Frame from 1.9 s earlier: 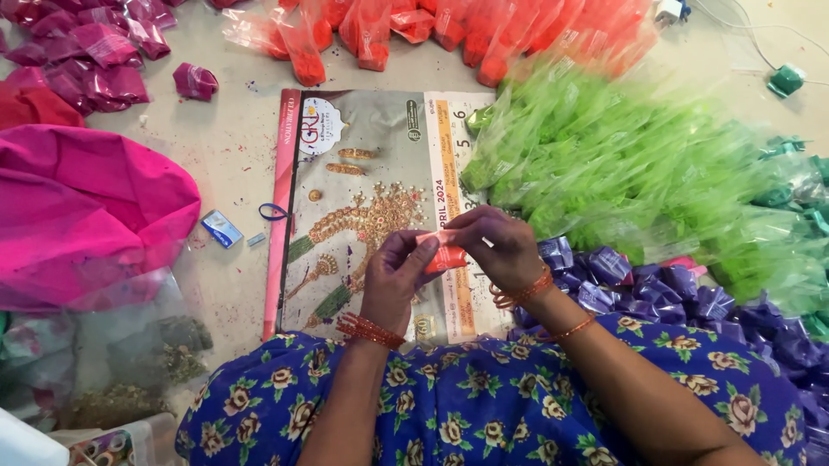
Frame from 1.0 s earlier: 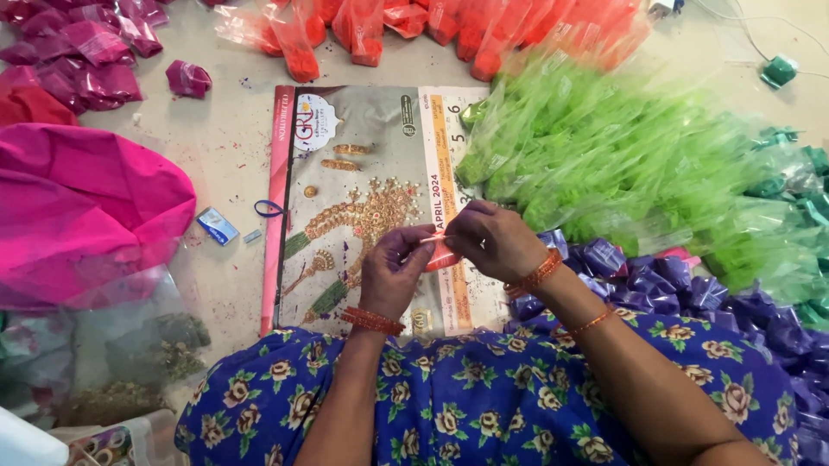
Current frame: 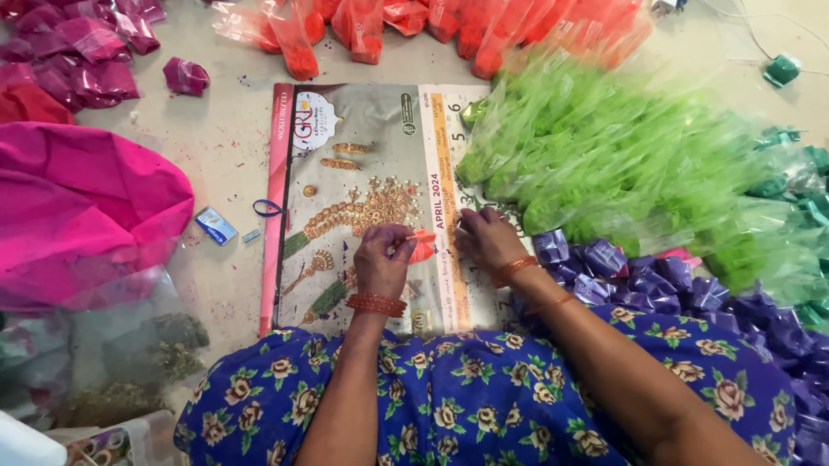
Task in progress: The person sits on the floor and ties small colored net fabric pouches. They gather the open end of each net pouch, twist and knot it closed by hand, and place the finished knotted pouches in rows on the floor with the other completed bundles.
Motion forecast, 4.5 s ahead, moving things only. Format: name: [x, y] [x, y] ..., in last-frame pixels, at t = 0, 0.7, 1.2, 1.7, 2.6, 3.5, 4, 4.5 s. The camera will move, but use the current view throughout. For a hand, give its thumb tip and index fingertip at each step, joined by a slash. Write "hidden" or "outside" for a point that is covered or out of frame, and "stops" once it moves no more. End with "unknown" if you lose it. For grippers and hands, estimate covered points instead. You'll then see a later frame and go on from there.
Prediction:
small orange pouch: [420, 246] [431, 260] [475, 267] hidden hidden hidden hidden hidden
silver stapler: [464, 225] [445, 245] [476, 236] [474, 230] stops
bunch of orange pouches: [492, 43] [492, 43] [492, 43] [492, 43] [466, 48] [306, 229] stops
bunch of orange pouches: [560, 23] [560, 23] [560, 23] [560, 23] [560, 23] [560, 23] [527, 8] [397, 26]
left hand: [413, 242]/[411, 236] [430, 251]/[431, 246] [433, 257]/[417, 235] [419, 254]/[393, 220] [419, 288]/[386, 257] [434, 301]/[378, 261] unknown
right hand: [458, 237]/[466, 209] [438, 259]/[438, 238] [497, 263]/[509, 255] [751, 257]/[752, 187] [465, 29]/[470, 22] [420, 23]/outside [514, 11]/outside [419, 4]/[419, 11]

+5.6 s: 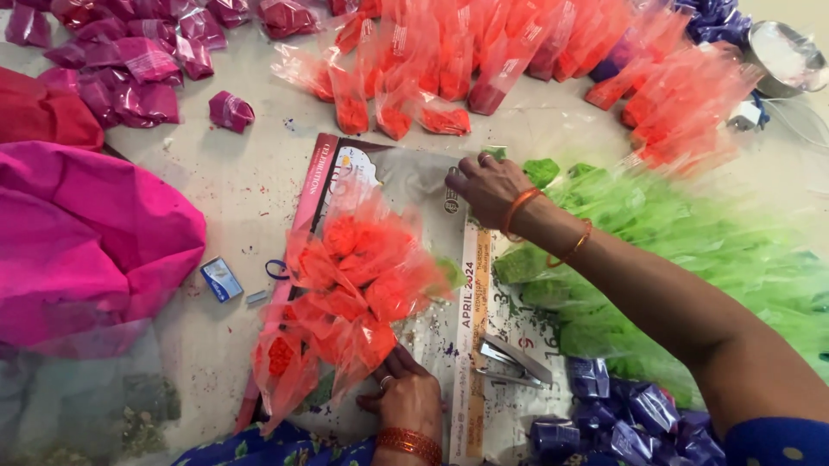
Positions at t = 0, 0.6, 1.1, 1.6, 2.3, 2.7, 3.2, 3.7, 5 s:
light green pouch: [444, 274] [444, 274] [477, 293] [444, 352] [457, 427] [454, 431] [459, 442] [464, 457] outside
light green pouch: [492, 157] [500, 205] [499, 232] stops
left hand: [437, 396]/[391, 344] [441, 400]/[390, 346] [448, 393]/[403, 342] [437, 399]/[412, 344] outside/[464, 396] [434, 414]/[457, 388] [459, 420]/[467, 397] [464, 426]/[473, 413] [449, 438]/[456, 424]
right hand: [476, 203]/[453, 180] [507, 239]/[483, 228] [513, 309]/[511, 303] [481, 425]/[475, 380] [525, 425]/[525, 424] [520, 451]/[523, 417] outside outside outside/[510, 450]

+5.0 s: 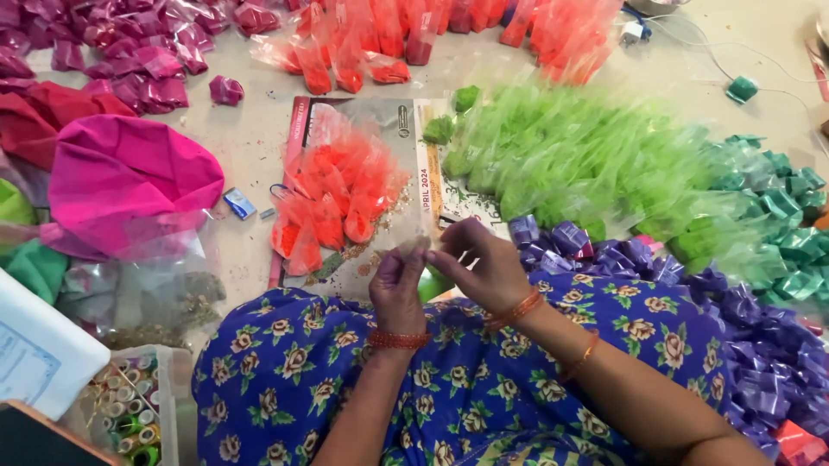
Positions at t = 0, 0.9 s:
right hand: [435, 254]/[449, 238] [451, 233]/[459, 217]

